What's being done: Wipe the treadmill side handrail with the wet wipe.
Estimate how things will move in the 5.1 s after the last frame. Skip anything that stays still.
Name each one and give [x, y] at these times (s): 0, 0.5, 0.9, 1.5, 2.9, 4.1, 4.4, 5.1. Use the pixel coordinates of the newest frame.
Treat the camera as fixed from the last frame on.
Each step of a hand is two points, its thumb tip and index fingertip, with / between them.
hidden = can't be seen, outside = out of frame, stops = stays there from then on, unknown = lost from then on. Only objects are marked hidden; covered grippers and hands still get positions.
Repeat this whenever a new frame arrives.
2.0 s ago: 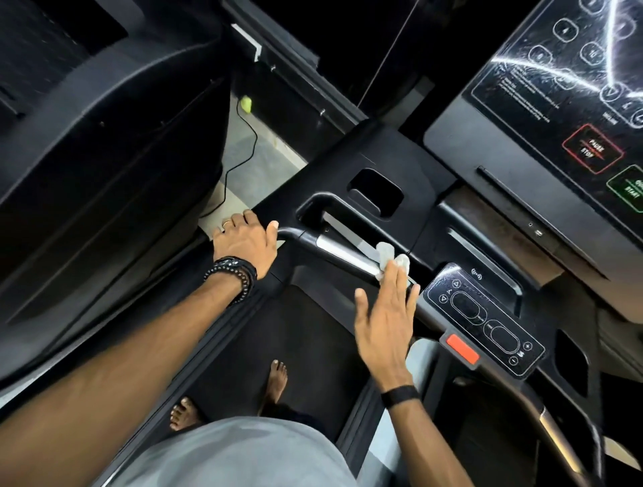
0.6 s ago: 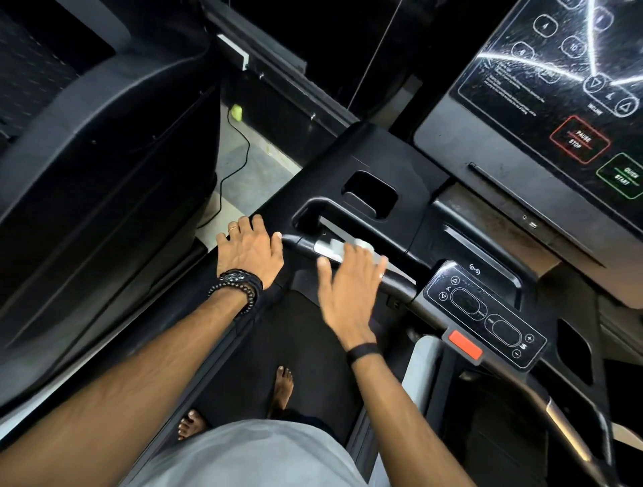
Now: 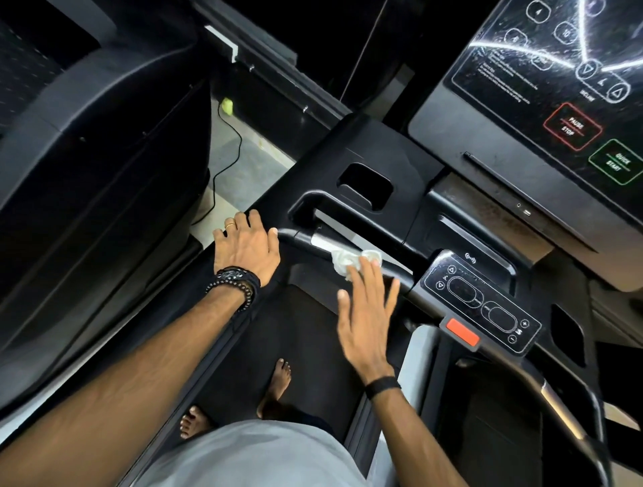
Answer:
white wet wipe: [355, 262] [455, 262] [437, 266] [497, 277] [541, 349] [600, 440] [547, 372] [609, 454]
left hand: [271, 234]/[251, 219] [343, 271]/[340, 228] [398, 276]/[419, 240] [395, 294]/[418, 250] [524, 313]/[522, 269] [549, 338]/[535, 303] [554, 336]/[533, 304] [536, 334]/[529, 307]
right hand: [349, 288]/[356, 267] [420, 283]/[452, 268] [409, 289]/[435, 271] [462, 298]/[494, 284] [503, 357]/[533, 351] [576, 423]/[595, 436] [529, 374]/[561, 380] [584, 422]/[568, 435]

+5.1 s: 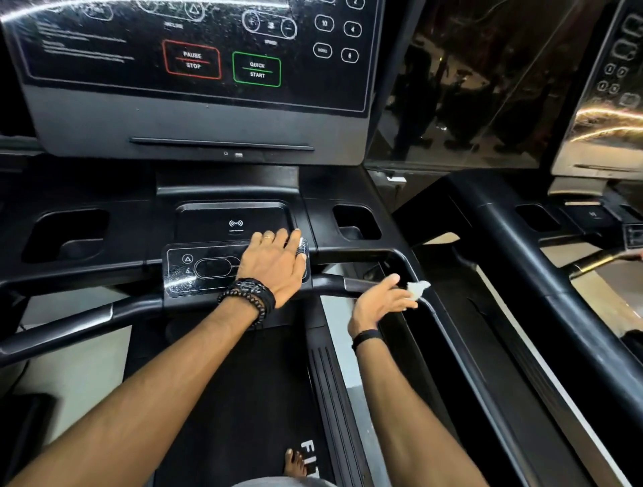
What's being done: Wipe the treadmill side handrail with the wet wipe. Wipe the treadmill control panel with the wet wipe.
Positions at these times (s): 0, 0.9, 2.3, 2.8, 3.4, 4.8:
white wet wipe: [417, 289] [311, 275] outside outside outside outside
left hand: [299, 254]/[291, 233] [198, 289]/[181, 262] outside outside outside outside
right hand: [389, 283]/[396, 297] [330, 290]/[320, 267] outside outside outside outside

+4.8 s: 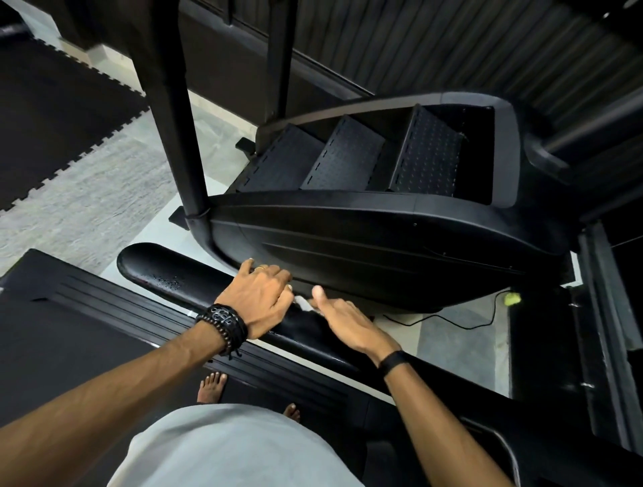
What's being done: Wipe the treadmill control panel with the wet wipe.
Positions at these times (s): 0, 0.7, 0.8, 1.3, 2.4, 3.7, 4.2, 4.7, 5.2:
white wet wipe: [303, 303] [361, 363] [364, 345] [337, 324] [333, 341] [337, 332] hidden hidden hidden
left hand: [289, 284]/[286, 285] [290, 286]/[287, 288] [289, 287]/[286, 290] [289, 290]/[287, 286] [274, 278]/[270, 282] [250, 274]/[241, 276] [248, 268]/[232, 282] [244, 265]/[230, 280] [243, 264]/[230, 280]
right hand: [320, 289]/[307, 309] [367, 354]/[357, 325] [363, 334]/[362, 315] [335, 332]/[321, 325] [314, 367]/[332, 323] [321, 339]/[326, 325] [307, 294]/[311, 332] [295, 270]/[295, 304] [279, 267]/[279, 293]

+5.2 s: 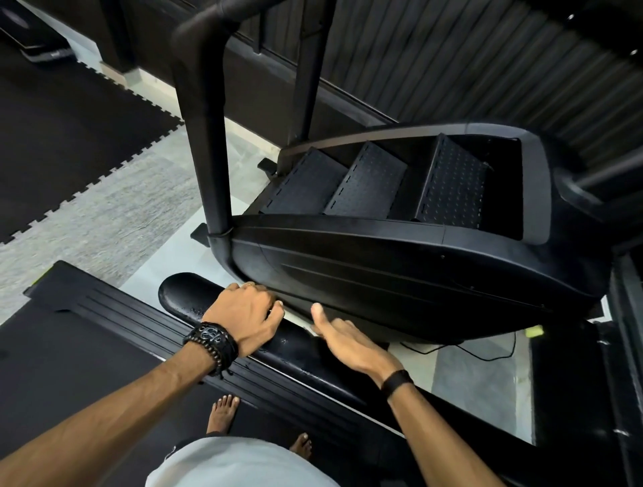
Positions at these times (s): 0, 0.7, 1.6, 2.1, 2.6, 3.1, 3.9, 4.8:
white wet wipe: hidden [338, 358] [321, 341] [314, 334] [296, 331] [301, 331] [288, 317] [301, 350]
left hand: [281, 300]/[264, 314] [277, 297]/[265, 313] [254, 278]/[235, 293] [251, 281]/[235, 294] [248, 285]/[235, 296] [247, 286]/[231, 297] [245, 283]/[233, 294] [246, 289]/[231, 301]
right hand: [317, 305]/[310, 328] [342, 340]/[321, 346] [317, 350]/[312, 333] [293, 334]/[301, 330] [278, 332]/[294, 327] [286, 333]/[297, 324] [290, 317]/[284, 318] [304, 355]/[304, 339]

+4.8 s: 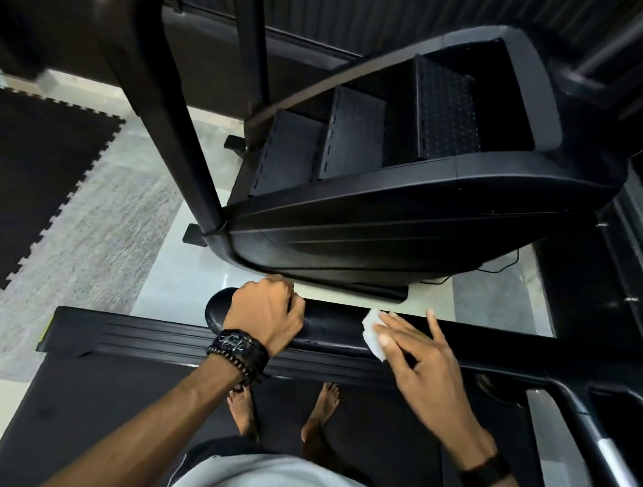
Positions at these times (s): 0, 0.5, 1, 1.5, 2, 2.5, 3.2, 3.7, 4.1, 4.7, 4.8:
white wet wipe: [375, 332] [359, 351] [335, 301] [331, 302] [327, 304] [322, 304] [275, 300] [260, 329] [253, 329] [294, 322] [308, 303]
left hand: [293, 288]/[281, 305] [294, 286]/[281, 304] [282, 283]/[276, 291] [253, 284]/[260, 286] [248, 282]/[255, 285] [247, 282]/[253, 288] [248, 282]/[253, 289] [247, 284]/[255, 286] [244, 286]/[254, 290] [241, 290]/[253, 289] [240, 291]/[252, 288]
right hand: [382, 338]/[371, 320] [361, 344]/[354, 335] [337, 304]/[338, 312] [312, 302]/[313, 315] [330, 270]/[325, 309] [329, 261]/[322, 302] [261, 308]/[283, 317] [242, 364]/[267, 320] [239, 347]/[262, 306] [288, 343]/[289, 308] [296, 314]/[303, 308]

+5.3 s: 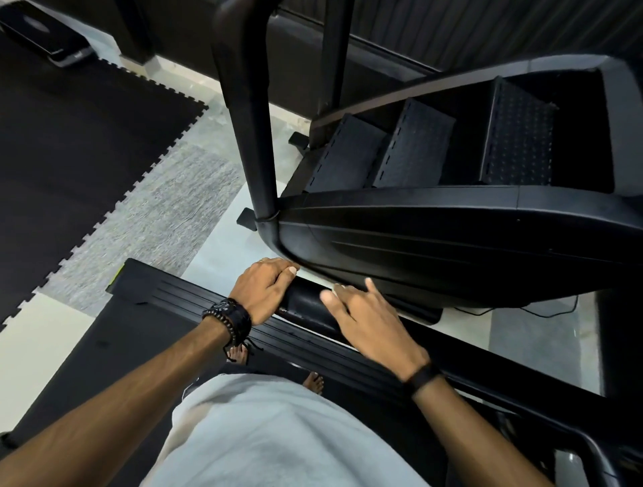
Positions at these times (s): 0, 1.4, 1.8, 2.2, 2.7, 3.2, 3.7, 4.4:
white wet wipe: hidden [283, 275] [307, 276] [311, 313] [280, 294] [327, 324] [268, 311] [272, 308]
left hand: [293, 266]/[297, 275] [257, 247]/[261, 261] [255, 248]/[262, 263] [283, 248]/[296, 260] [300, 268]/[309, 286] [293, 292]/[314, 278] [284, 304]/[318, 284] [279, 303]/[320, 290]
right hand: [320, 288]/[327, 295] [273, 256]/[283, 274] [282, 279]/[292, 282] [313, 327]/[326, 306] [256, 304]/[284, 289] [296, 315]/[343, 319] [247, 297]/[289, 309] [276, 355]/[281, 298]

